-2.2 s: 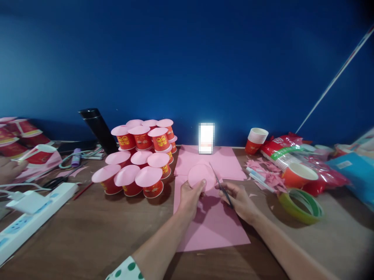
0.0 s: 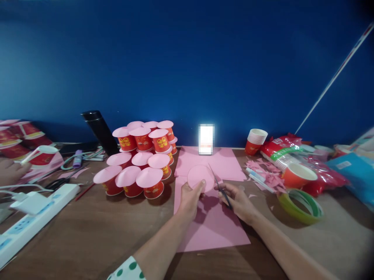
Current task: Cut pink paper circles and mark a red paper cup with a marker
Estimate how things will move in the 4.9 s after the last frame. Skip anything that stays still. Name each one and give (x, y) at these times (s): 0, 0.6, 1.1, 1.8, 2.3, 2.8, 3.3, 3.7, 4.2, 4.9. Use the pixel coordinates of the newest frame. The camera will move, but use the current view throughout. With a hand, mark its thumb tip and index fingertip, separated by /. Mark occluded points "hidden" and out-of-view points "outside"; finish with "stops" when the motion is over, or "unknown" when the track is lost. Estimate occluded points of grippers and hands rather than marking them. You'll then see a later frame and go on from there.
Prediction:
black-handled scissors: (220, 188) (221, 188) (221, 189) (220, 188) (221, 188) (223, 185) (223, 185) (224, 183) (224, 176) (223, 178)
right hand: (216, 194)/(215, 190) (217, 193)/(216, 190) (216, 193)/(215, 190) (216, 194)/(215, 189) (216, 193)/(214, 189) (219, 187)/(217, 183) (218, 187)/(217, 179) (220, 186)/(220, 174) (222, 183)/(220, 174) (222, 183)/(222, 175)

